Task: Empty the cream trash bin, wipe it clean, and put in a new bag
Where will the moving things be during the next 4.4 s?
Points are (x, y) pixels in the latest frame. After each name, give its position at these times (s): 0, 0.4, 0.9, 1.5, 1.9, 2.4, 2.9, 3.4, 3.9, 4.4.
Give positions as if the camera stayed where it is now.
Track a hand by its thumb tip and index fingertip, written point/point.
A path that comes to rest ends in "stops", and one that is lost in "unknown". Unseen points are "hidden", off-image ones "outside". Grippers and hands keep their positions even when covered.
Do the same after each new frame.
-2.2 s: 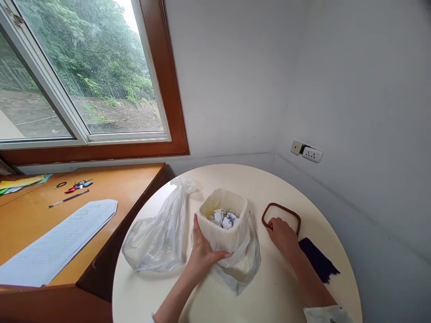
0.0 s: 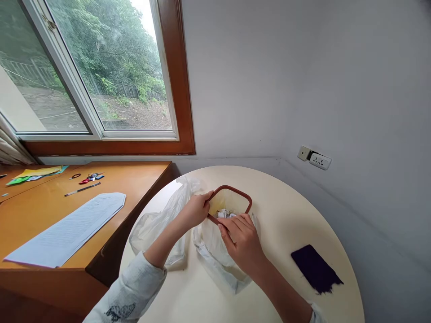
cream trash bin: (226, 219) (226, 219) (227, 224) (223, 216) (211, 189) (209, 185) stops
white trash bag with crumpled paper: (220, 246) (220, 246) (228, 239) (225, 232) (214, 199) (212, 195) stops
brown bin rim ring: (229, 205) (227, 209) (227, 209) (223, 201) (210, 178) (208, 174) stops
purple cloth: (316, 268) (316, 268) (316, 268) (316, 268) (308, 266) (237, 258) (201, 235) (203, 231) stops
left hand: (209, 202)/(219, 196) (208, 205)/(217, 197) (209, 206)/(212, 192) (216, 216)/(214, 219) (208, 188)/(204, 191) (201, 186)/(199, 172) (190, 247)/(197, 236) outside/(225, 268) outside/(228, 266) (208, 308)/(228, 265)
right hand: (224, 225)/(217, 221) (242, 209)/(243, 193) (245, 208)/(241, 194) (294, 240)/(297, 222) (302, 272)/(307, 250) (235, 272)/(231, 247) (203, 248)/(200, 227) (252, 312)/(238, 270) outside/(237, 268) (250, 302)/(235, 270)

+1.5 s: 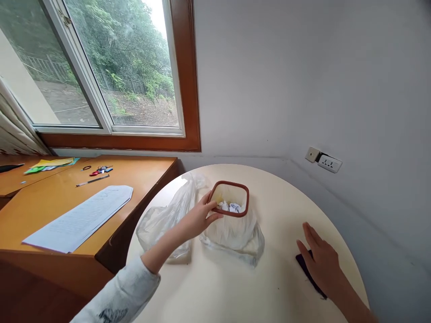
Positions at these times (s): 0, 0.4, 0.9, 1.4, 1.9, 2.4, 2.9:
cream trash bin: (230, 214) (217, 186) (214, 182) stops
white trash bag with crumpled paper: (232, 229) (219, 197) (217, 192) stops
brown bin rim ring: (229, 198) (216, 175) (213, 171) stops
purple cloth: (311, 272) (316, 269) (243, 256) (206, 231) (207, 227) stops
left hand: (222, 213)/(219, 216) (214, 185)/(210, 187) (207, 183)/(205, 168) (196, 242)/(202, 231) outside/(229, 264) outside/(232, 263) (211, 302)/(232, 262)
right hand: (300, 242)/(304, 224) (307, 275)/(312, 252) (239, 270)/(234, 245) (207, 243)/(205, 223) (255, 310)/(242, 267) outside/(240, 266) (252, 300)/(239, 267)

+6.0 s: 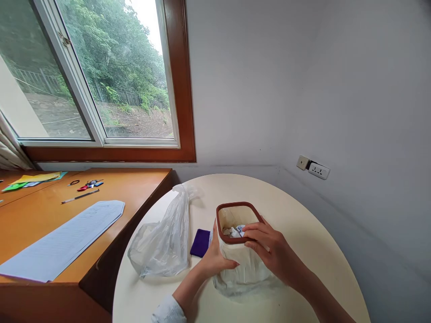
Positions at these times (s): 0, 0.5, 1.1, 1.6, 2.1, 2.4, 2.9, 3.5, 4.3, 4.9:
white trash bag with crumpled paper: hidden (247, 258) (248, 258) (248, 259) (248, 257) (248, 257) (248, 257) (248, 256) (244, 241) (250, 239)
brown bin rim ring: (240, 223) (259, 194) (273, 212) stops
right hand: (250, 240)/(243, 240) (266, 220)/(260, 214) (271, 221)/(267, 219) (273, 223)/(270, 213) (275, 221)/(273, 211) (266, 234)/(264, 234) (267, 238)/(266, 241) (266, 234)/(264, 232) (275, 214)/(271, 214) (299, 221)/(292, 212)

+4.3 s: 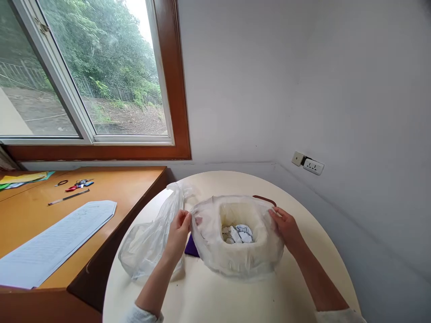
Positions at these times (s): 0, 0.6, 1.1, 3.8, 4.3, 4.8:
white trash bag with crumpled paper: (238, 240) (243, 239) (244, 242) (238, 247) (229, 263) (219, 289)
left hand: (193, 212)/(191, 219) (174, 213)/(175, 209) (170, 227)/(170, 222) (236, 239)/(242, 239) (237, 234)/(227, 243) (238, 255)/(237, 256)
right hand: (269, 211)/(266, 212) (293, 218)/(286, 209) unknown

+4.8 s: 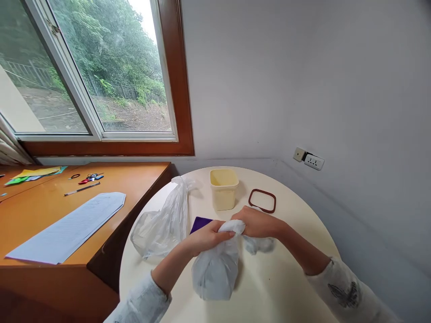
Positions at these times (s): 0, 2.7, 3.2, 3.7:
white trash bag with crumpled paper: (220, 260) (249, 248) (248, 270) (219, 285)
left hand: (236, 234)/(235, 236) (238, 244)/(241, 203) (219, 255)/(250, 250) (225, 250)/(240, 269)
right hand: (241, 232)/(238, 235) (210, 267)/(205, 252) unknown

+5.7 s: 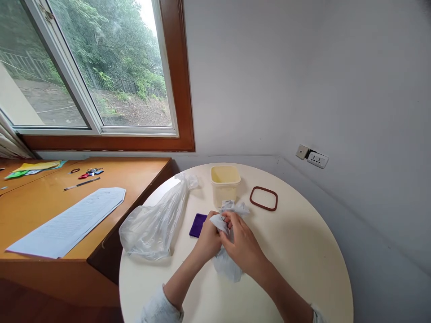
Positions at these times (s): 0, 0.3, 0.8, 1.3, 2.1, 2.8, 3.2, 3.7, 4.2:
white trash bag with crumpled paper: (228, 253) (231, 254) (234, 249) (233, 252) (263, 198) (253, 175) stops
left hand: (226, 234)/(229, 230) (228, 230)/(233, 227) (229, 232)/(228, 239) (231, 225)/(234, 222) (220, 217)/(219, 219) (226, 227)/(228, 226) (220, 235)/(223, 227) (210, 231)/(213, 221) (204, 224)/(205, 216)
right hand: (225, 232)/(220, 217) (234, 228)/(226, 217) (239, 223)/(233, 215) (236, 226)/(228, 216) (269, 182)/(269, 176) (258, 165)/(260, 164) (270, 162)/(269, 159) (269, 220)/(264, 215) (268, 221)/(264, 213)

